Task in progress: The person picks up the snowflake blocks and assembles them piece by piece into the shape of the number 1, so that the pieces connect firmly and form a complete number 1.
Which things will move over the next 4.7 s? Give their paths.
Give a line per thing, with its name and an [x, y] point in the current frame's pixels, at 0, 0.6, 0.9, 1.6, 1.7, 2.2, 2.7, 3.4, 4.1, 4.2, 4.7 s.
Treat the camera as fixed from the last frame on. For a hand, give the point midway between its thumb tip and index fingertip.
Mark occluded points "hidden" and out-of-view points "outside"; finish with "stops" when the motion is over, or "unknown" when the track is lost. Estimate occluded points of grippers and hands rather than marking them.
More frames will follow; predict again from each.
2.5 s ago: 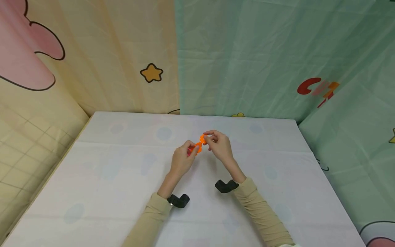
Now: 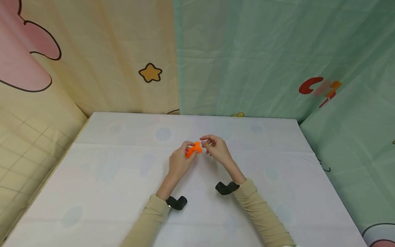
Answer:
orange and pink snowflake block chain: [189, 153] [181, 149] [181, 148] [180, 147] [181, 147] [182, 148] [184, 149] [188, 146] [190, 145] stops
orange snowflake block: [197, 148] [188, 142] [187, 141] [187, 141] [187, 141] [188, 141] [191, 143] [195, 141] stops
orange snowflake block: hidden [197, 150] [197, 150] [198, 150] [198, 150] [200, 150] [201, 144] [203, 136] stops
left hand: [194, 149] [185, 145] [185, 144] [185, 144] [185, 144] [186, 144] [189, 145] [193, 143] stops
right hand: [200, 142] [200, 145] [199, 147] [196, 151] [197, 151] [198, 149] [201, 143] [203, 132] stops

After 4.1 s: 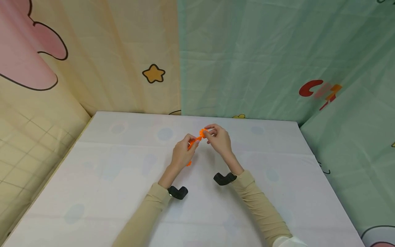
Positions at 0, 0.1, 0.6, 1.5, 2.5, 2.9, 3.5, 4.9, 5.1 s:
orange and pink snowflake block chain: [191, 145] [191, 145] [192, 144] [193, 146] [195, 147] [194, 147] [188, 146] [178, 137] [179, 137]
orange snowflake block: [203, 133] [203, 133] [202, 134] [201, 137] [202, 139] [201, 140] [197, 138] [186, 130] [187, 131]
left hand: [196, 141] [196, 141] [197, 141] [195, 144] [197, 145] [196, 145] [191, 142] [181, 134] [182, 133]
right hand: [203, 130] [203, 130] [202, 131] [200, 135] [202, 137] [201, 138] [197, 136] [190, 144] [190, 146]

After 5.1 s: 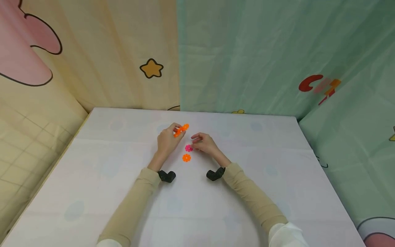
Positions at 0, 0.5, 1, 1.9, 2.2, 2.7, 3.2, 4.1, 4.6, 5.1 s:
orange and pink snowflake block chain: [178, 133] [179, 132] [181, 132] [182, 131] [181, 134] [183, 136] [184, 137] [186, 137] stops
orange snowflake block: [186, 127] [187, 126] [189, 126] [189, 127] [189, 130] [191, 132] stops
pink snowflake block: [189, 148] [188, 148] [189, 147] [200, 134] [200, 131] stops
left hand: [181, 130] [183, 128] [186, 128] [186, 129] [187, 131] [189, 134] stops
right hand: [189, 142] [187, 146] [187, 148] [198, 132] [199, 129] [199, 126] [198, 126] [199, 124] [198, 126] [197, 127]

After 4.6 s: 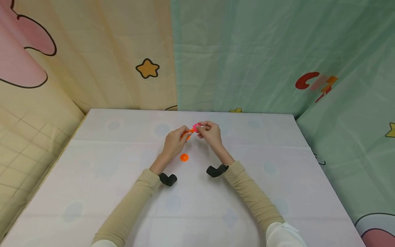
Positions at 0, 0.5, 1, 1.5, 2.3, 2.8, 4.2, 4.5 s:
orange and pink snowflake block chain: [185, 137] [185, 137] [183, 137] [183, 139] [178, 136] stops
pink snowflake block: [196, 128] [195, 129] [194, 130] [194, 131] [187, 130] stops
orange snowflake block: [184, 157] [184, 157] [184, 157] [184, 157] [184, 157] [184, 158] [191, 149] [195, 143]
right hand: [195, 126] [194, 127] [195, 127] [197, 129] [189, 145] [183, 154] [190, 149] [194, 142]

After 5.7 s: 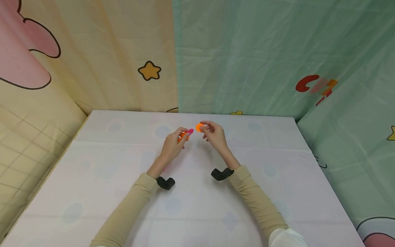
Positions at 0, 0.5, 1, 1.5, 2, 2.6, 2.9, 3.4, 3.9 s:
orange and pink snowflake block chain: [182, 138] [183, 138] [186, 137] [191, 137] [195, 139] [192, 136] [190, 150] [194, 149] [197, 150]
pink snowflake block: [190, 131] [192, 132] [192, 132] [196, 132] [199, 134] stops
left hand: [188, 134] [189, 135] [190, 135] [195, 135] [198, 137] [196, 134] [196, 135] [193, 145] [195, 145]

